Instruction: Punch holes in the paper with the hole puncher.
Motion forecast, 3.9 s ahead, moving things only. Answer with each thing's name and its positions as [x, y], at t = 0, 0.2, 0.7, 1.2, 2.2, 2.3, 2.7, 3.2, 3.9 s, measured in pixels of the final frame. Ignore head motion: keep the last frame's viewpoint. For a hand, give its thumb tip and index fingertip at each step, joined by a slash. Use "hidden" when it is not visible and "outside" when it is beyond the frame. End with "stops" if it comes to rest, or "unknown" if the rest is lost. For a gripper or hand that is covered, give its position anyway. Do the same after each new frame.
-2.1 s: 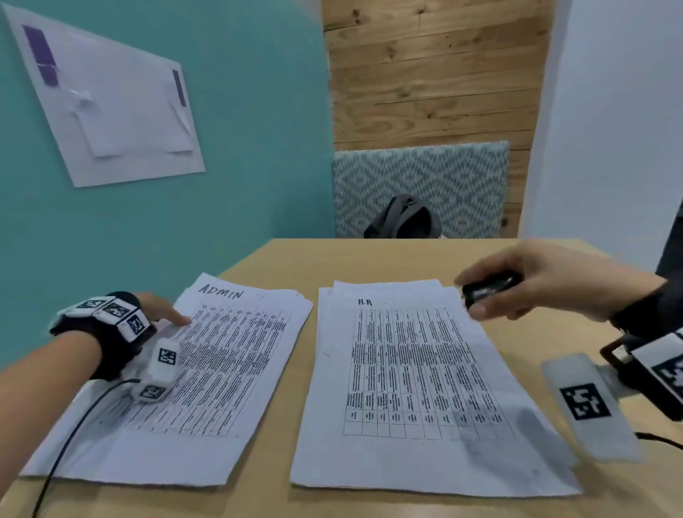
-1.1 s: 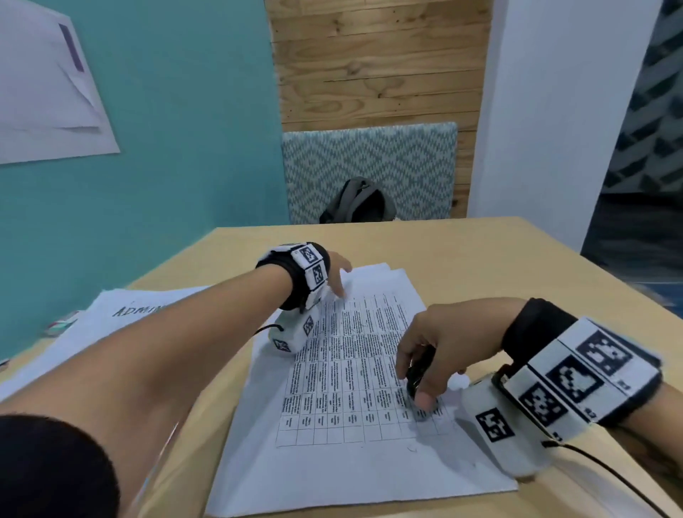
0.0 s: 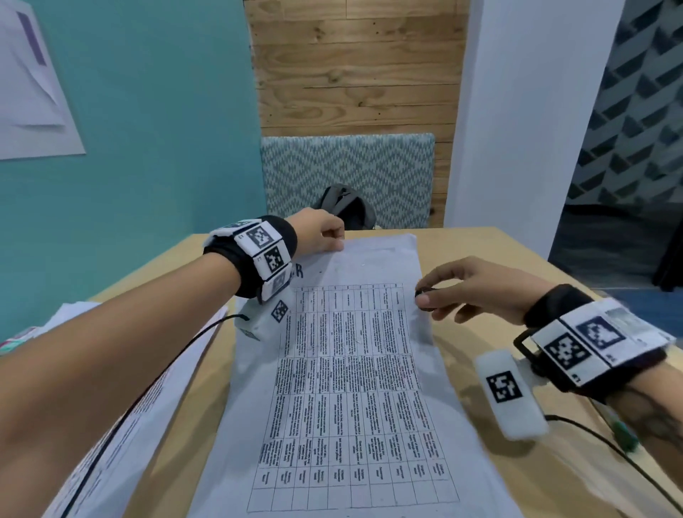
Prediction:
black staple remover: [423, 296] [411, 304] [409, 307] [419, 276] [457, 201] [453, 263] [485, 274] [467, 312] [468, 364]
printed sheets marked H.R: [347, 379] [343, 385] [345, 387] [335, 347] [266, 203] [282, 262] [294, 240] [301, 281] [331, 363]
left hand: [342, 241]/[338, 244] [344, 256]/[343, 243] [362, 283]/[337, 285] [354, 214]/[346, 210] [219, 215]/[249, 198] [218, 253]/[264, 244] [207, 245]/[255, 212] [211, 272]/[269, 253] [217, 263]/[244, 220]
right hand: [414, 303]/[415, 298] [403, 307]/[402, 305] [402, 311]/[400, 307] [428, 278]/[395, 265] [485, 245]/[436, 169] [486, 310]/[428, 236] [531, 329]/[452, 240] [514, 330]/[428, 277] [502, 392]/[418, 329]

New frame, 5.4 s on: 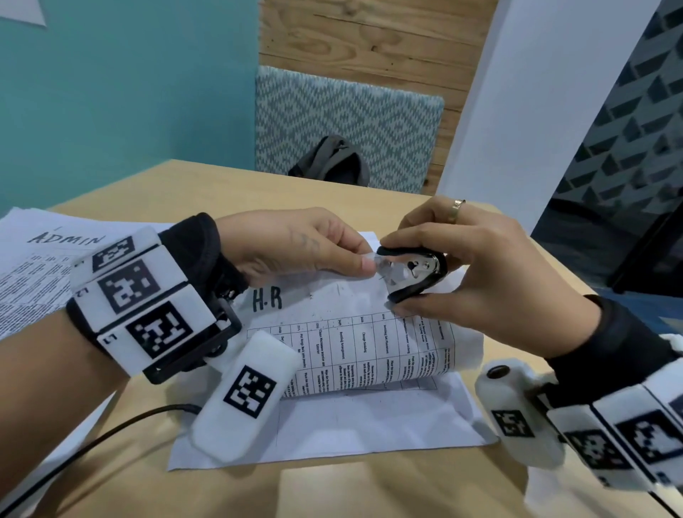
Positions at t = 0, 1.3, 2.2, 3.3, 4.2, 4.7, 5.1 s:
black staple remover: [412, 272] [413, 281] [436, 253] [432, 270] [428, 281] [434, 273] [433, 274]
printed sheets marked H.R: [347, 342] [351, 344] [354, 333] [353, 343] [355, 342] [354, 343] [361, 347]
left hand: [373, 273]/[366, 288] [378, 276]/[379, 292] [388, 269]/[392, 273] [387, 277]/[401, 289] [389, 273]/[392, 286] [397, 296]/[394, 291] [394, 278]/[395, 283]
right hand: [394, 310]/[377, 253] [389, 314]/[375, 270] [398, 295]/[397, 246] [410, 309]/[395, 255] [406, 306]/[401, 271] [393, 309]/[395, 269] [398, 303]/[397, 264]

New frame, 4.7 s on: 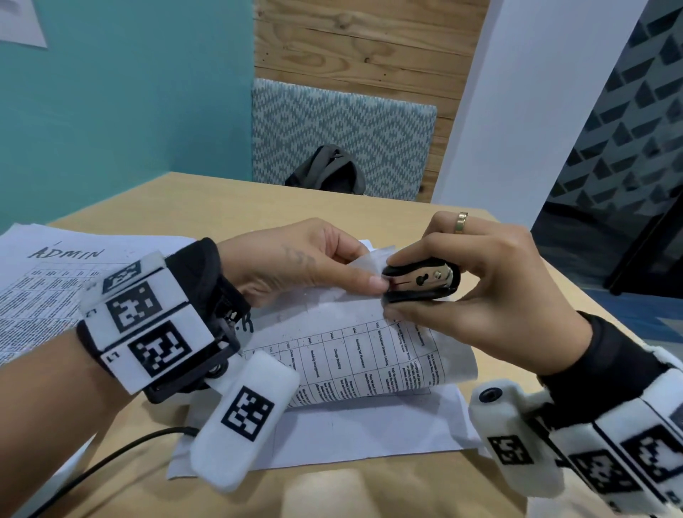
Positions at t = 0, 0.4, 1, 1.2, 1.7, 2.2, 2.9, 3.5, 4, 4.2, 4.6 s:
black staple remover: [422, 281] [421, 282] [435, 256] [431, 260] [434, 257] [448, 247] [455, 292] [450, 291] [525, 199] [512, 203] [421, 325]
printed sheets marked H.R: [347, 350] [353, 354] [360, 346] [358, 344] [356, 344] [350, 324] [340, 302] [350, 290] [427, 179] [399, 105] outside
left hand: [388, 304]/[384, 299] [384, 287]/[386, 292] [387, 276]/[401, 281] [387, 268]/[397, 278] [389, 266]/[401, 274] [392, 258]/[387, 262] [375, 262]/[371, 239] [366, 280]/[394, 193] [277, 222]/[286, 191] [239, 135]/[247, 107] outside
right hand: [383, 317]/[385, 278] [388, 311]/[387, 273] [394, 308]/[402, 257] [386, 291]/[391, 247] [392, 289]/[402, 258] [435, 287]/[420, 266] [451, 362]/[414, 303] [454, 364]/[404, 299] [566, 262]/[462, 191] [517, 250]/[462, 193] [392, 359]/[382, 329]

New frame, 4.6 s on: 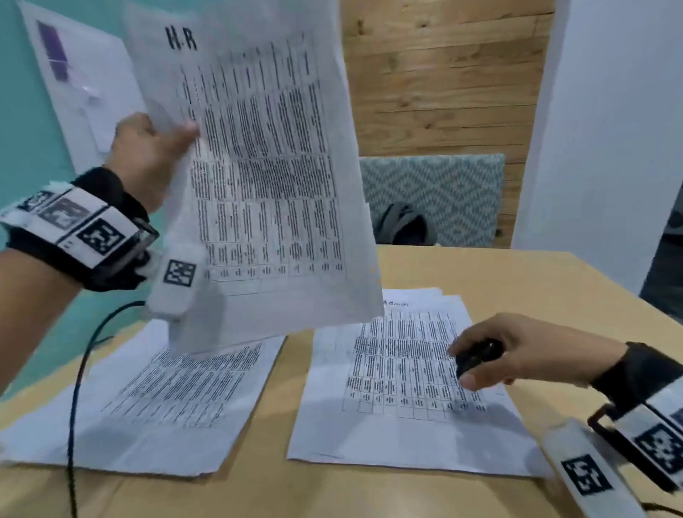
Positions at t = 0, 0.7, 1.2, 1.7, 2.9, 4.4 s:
black staple remover: [479, 357] [480, 410] [491, 414] [495, 422] [493, 271] [523, 300]
printed sheets marked H.R: [261, 176] [191, 362] [223, 374] stops
printed sheets marked Admin: [400, 368] [400, 368] [400, 368] [408, 375] [418, 300] [401, 260]
left hand: [214, 120]/[197, 143] [172, 316]/[165, 311] [281, 277]/[270, 258] [362, 313]/[346, 290] [367, 192]/[358, 189] [334, 249]/[362, 235]
right hand: [454, 385]/[445, 361] [465, 449]/[451, 423] [478, 458]/[466, 427] [481, 457]/[471, 425] [476, 257]/[476, 264] [552, 324]/[495, 291]

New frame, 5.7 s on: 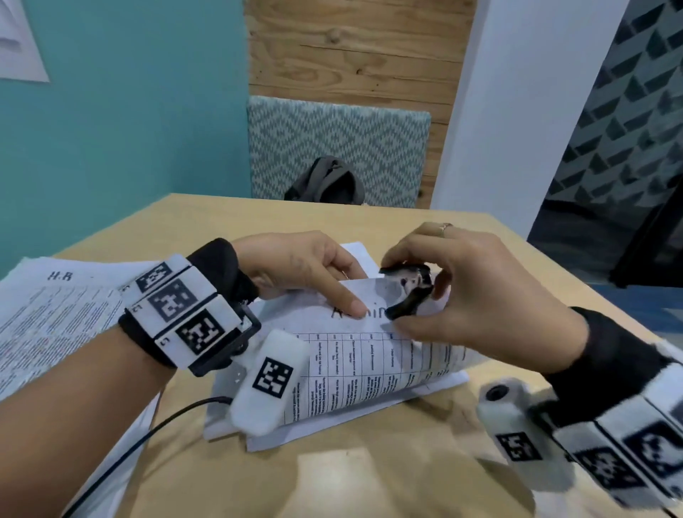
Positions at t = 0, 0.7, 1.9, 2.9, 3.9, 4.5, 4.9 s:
black staple remover: [408, 289] [392, 313] [395, 319] [426, 277] [466, 252] [443, 283] [441, 290]
printed sheets marked Admin: [352, 358] [344, 363] [346, 364] [366, 349] [382, 339] [373, 347] [375, 352]
left hand: [355, 318]/[366, 308] [366, 313]/[385, 305] [366, 309]/[391, 307] [393, 299]/[400, 285] [395, 292]/[404, 263] [390, 295]/[408, 299] [399, 303]/[420, 302]
right hand: [397, 330]/[381, 280] [377, 354]/[354, 303] [389, 357]/[364, 317] [393, 317]/[391, 279] [448, 289]/[438, 270] [435, 319]/[406, 265] [431, 324]/[405, 272]

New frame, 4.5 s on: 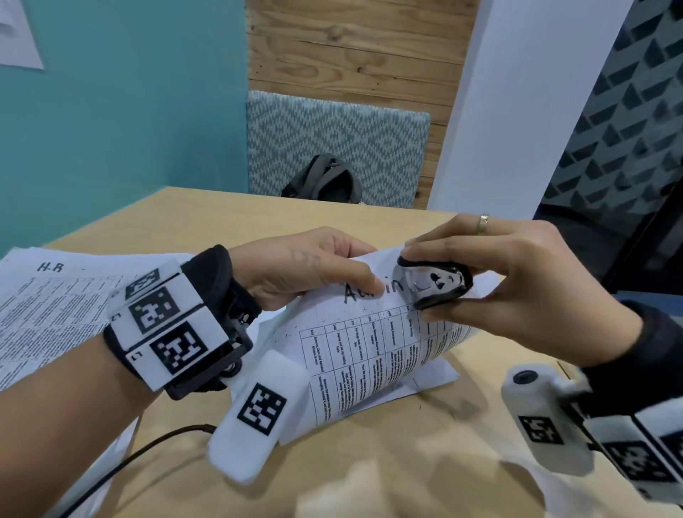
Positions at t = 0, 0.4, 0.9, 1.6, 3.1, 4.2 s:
black staple remover: [434, 282] [432, 289] [429, 299] [452, 265] [572, 291] [575, 312]
printed sheets marked Admin: [363, 344] [365, 349] [364, 350] [371, 345] [388, 325] [443, 264]
left hand: [381, 293]/[399, 297] [390, 301]/[410, 301] [388, 309]/[408, 311] [403, 287]/[413, 296] [398, 270]/[397, 284] [363, 237]/[347, 211]
right hand: [425, 317]/[398, 263] [421, 322]/[397, 271] [416, 320]/[401, 290] [419, 325]/[413, 269] [595, 328]/[522, 301] [624, 359]/[508, 293]

